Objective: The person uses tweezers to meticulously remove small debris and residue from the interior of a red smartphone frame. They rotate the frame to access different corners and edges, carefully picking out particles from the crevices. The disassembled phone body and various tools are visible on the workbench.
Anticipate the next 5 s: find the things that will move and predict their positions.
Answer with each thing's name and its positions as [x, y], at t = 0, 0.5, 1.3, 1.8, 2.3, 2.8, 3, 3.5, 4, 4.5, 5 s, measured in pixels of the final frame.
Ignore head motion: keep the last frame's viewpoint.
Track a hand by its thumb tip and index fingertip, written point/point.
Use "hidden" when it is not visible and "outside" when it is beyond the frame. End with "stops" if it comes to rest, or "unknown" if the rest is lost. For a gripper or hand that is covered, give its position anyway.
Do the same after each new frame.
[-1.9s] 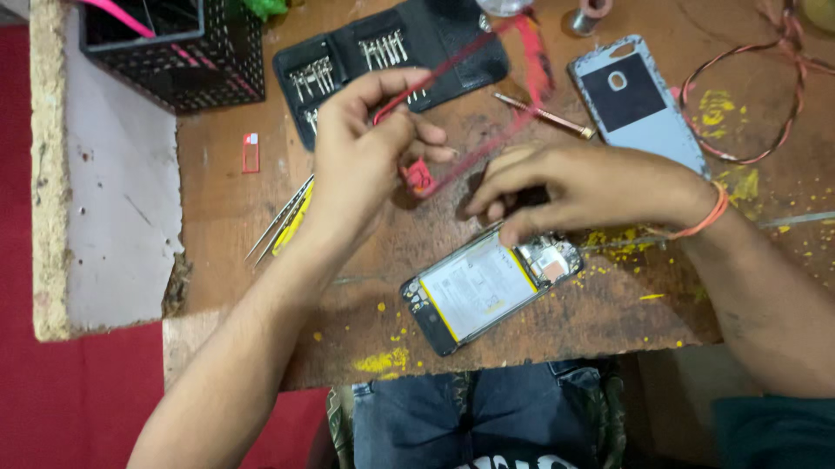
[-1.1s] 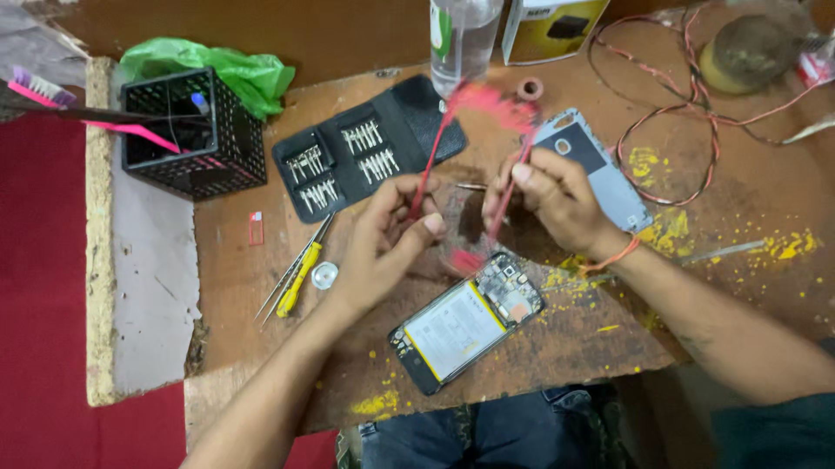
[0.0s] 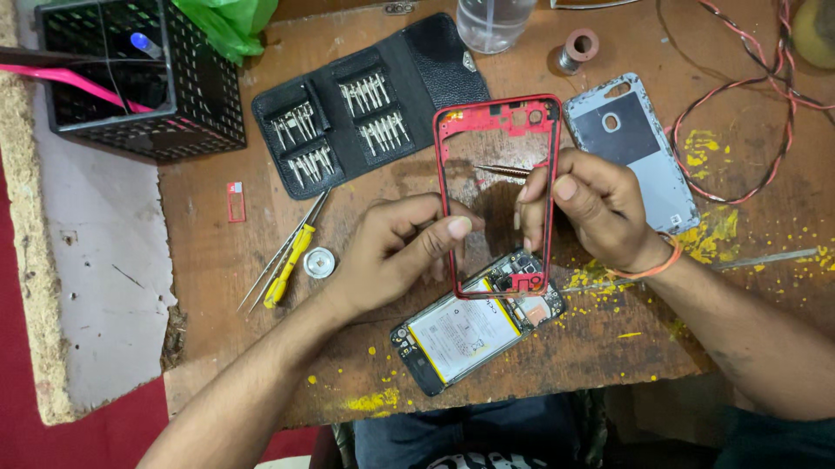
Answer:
red smartphone frame: [497, 197] [494, 192] [476, 180] [468, 165] [473, 177] [455, 226] [460, 235] [445, 213] [492, 177] [503, 167] [500, 174]
left hand: [459, 229]/[474, 232] [456, 224]/[473, 229] [437, 210]/[461, 214] [435, 210]/[453, 197] [439, 214]/[455, 194] [444, 242]/[430, 166] [431, 243]/[408, 146] [389, 198]/[375, 131] [400, 188]/[400, 156] [395, 189]/[330, 113] [394, 190]/[368, 132]
right hand: [567, 184]/[531, 195] [563, 182]/[528, 195] [560, 194]/[523, 197] [528, 215]/[520, 213] [526, 217]/[512, 211] [513, 248]/[530, 254] [514, 244]/[531, 255] [546, 243]/[532, 178] [592, 147]/[582, 139] [614, 181]/[581, 157] [598, 175]/[573, 157]

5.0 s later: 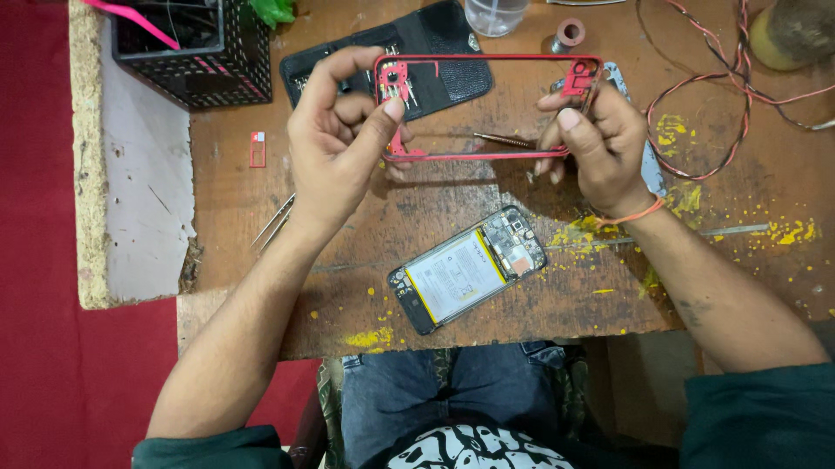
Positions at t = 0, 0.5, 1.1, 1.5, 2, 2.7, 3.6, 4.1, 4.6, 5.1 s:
red smartphone frame: [485, 107] [478, 115] [466, 93] [470, 128] [488, 154] [461, 61] [468, 137] [469, 129] [586, 109] [571, 122]
opened phone body with battery: [467, 268] [467, 268] [467, 268] [467, 268] [467, 268] [467, 268] [467, 268] [467, 268] [467, 268] [442, 251]
left hand: [394, 108]/[376, 56] [382, 92]/[376, 75] [381, 92]/[362, 53] [387, 112]/[378, 40] [367, 145]/[398, 81] [350, 74]/[377, 86] [409, 154]/[415, 121] [416, 179]/[434, 163] [459, 309]/[432, 157] [436, 289]/[402, 197]
right hand: [570, 116]/[551, 105] [564, 122]/[547, 112] [555, 120]/[585, 50] [586, 101]/[584, 61] [601, 99]/[576, 106] [561, 109]/[540, 120] [530, 246]/[516, 233] [520, 245]/[515, 236] [593, 94]/[557, 93] [607, 107]/[570, 130]

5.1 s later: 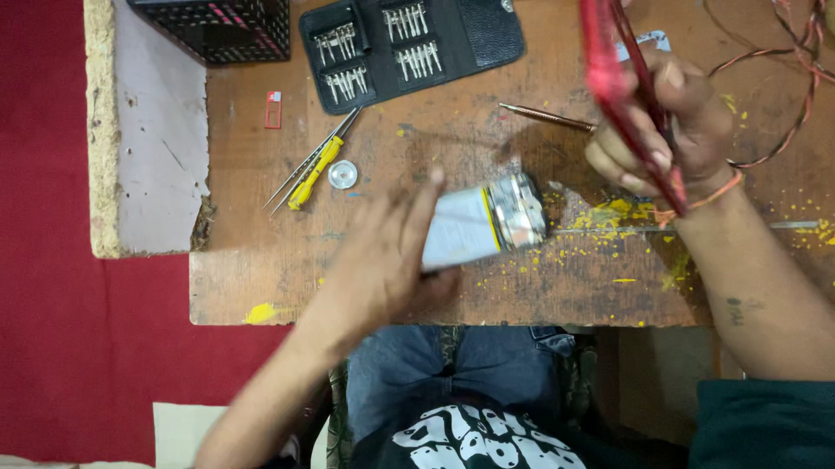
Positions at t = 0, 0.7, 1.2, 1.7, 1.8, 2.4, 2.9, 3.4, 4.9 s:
red smartphone frame: [629, 91] [462, 241] [455, 245] [439, 214] [433, 211] [442, 221] [447, 221] [462, 257] [451, 248]
opened phone body with battery: [463, 225] [434, 119] stops
metal tweezers: [313, 160] [313, 160] [313, 160] [313, 160] [295, 162] [263, 150] [374, 214] [373, 195] [383, 192]
left hand: [456, 268]/[426, 168] [392, 164]/[361, 86] [414, 292]/[409, 261] [295, 181]/[281, 158] [294, 181]/[282, 168] [276, 171]/[254, 159] [401, 232]/[398, 213] [408, 216]/[394, 207] [412, 219]/[401, 210]
right hand: [675, 75]/[627, 101] [521, 222]/[482, 227] [498, 249]/[464, 204] [474, 279]/[449, 216] [488, 259]/[458, 207] [487, 277]/[467, 226] [494, 262]/[475, 243] [487, 256]/[474, 233] [477, 254]/[467, 218]

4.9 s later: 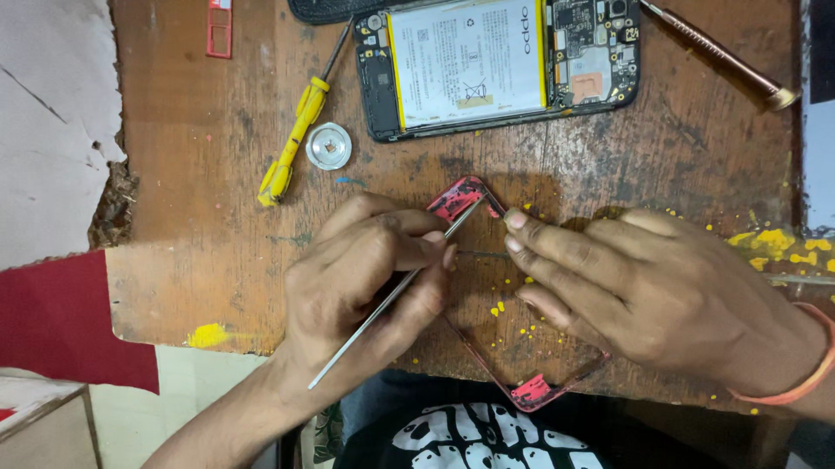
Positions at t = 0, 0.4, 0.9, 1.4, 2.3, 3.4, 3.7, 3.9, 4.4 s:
metal tweezers: [395, 293] [407, 299] [402, 310] [403, 304] [391, 300] [393, 303] [389, 306] [385, 317] [387, 325]
left hand: [444, 265]/[427, 257] [450, 270]/[433, 263] [457, 272]/[439, 273] [444, 274]/[432, 260] [440, 267]/[425, 261] [442, 280]/[433, 262] [436, 269]/[427, 253] [436, 257]/[430, 245] [440, 258]/[430, 244]
right hand: [536, 304]/[530, 253] [537, 303]/[531, 257] [545, 292]/[529, 259] [548, 293]/[533, 257] [547, 288]/[532, 251] [540, 286]/[526, 247] [536, 288]/[523, 247] [533, 287]/[523, 250] [538, 279]/[522, 244]

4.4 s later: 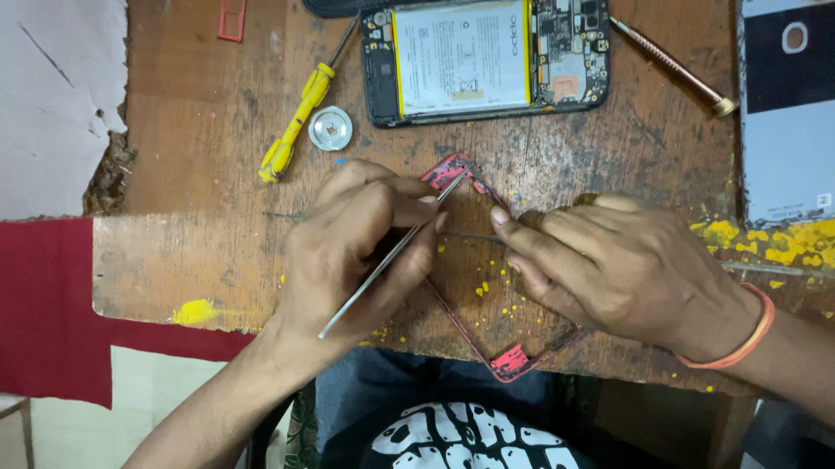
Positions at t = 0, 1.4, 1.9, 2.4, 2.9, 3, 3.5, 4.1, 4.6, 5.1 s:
left hand: [431, 230]/[424, 215] [430, 246]/[423, 226] [441, 241]/[420, 226] [444, 243]/[426, 207] [430, 238]/[441, 212] [435, 243]/[444, 216] [433, 247]/[442, 217] [431, 238]/[436, 212] [436, 238]/[442, 208] [433, 227]/[431, 201]

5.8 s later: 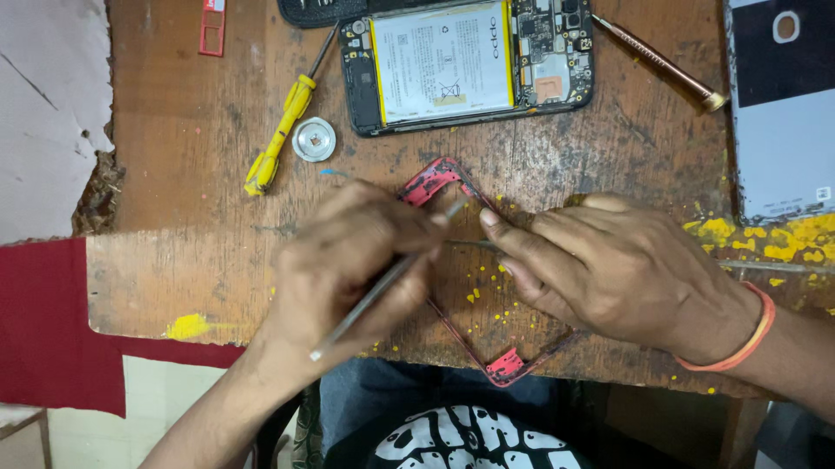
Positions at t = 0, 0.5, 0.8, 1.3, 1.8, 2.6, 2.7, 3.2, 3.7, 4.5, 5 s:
metal tweezers: [389, 278] [388, 279] [379, 277] [392, 286] [392, 287] [408, 285] [405, 280] [277, 238] [194, 143] stops
left hand: [426, 249]/[428, 235] [419, 254]/[428, 235] [425, 247]/[424, 223] [435, 268]/[439, 243] [433, 269]/[437, 245] [441, 279]/[450, 245] [442, 266]/[448, 229] [283, 198]/[281, 168] [293, 208]/[289, 148] [451, 192]/[466, 163] [461, 177]/[479, 136]
right hand: [514, 268]/[495, 226] [515, 268]/[498, 226] [509, 273]/[516, 238] [509, 269]/[550, 255] [510, 267]/[563, 262] [514, 265]/[554, 254] [513, 264]/[556, 254] [514, 263]/[551, 256] [507, 265]/[543, 258] [509, 264]/[537, 250] [511, 261]/[556, 256]

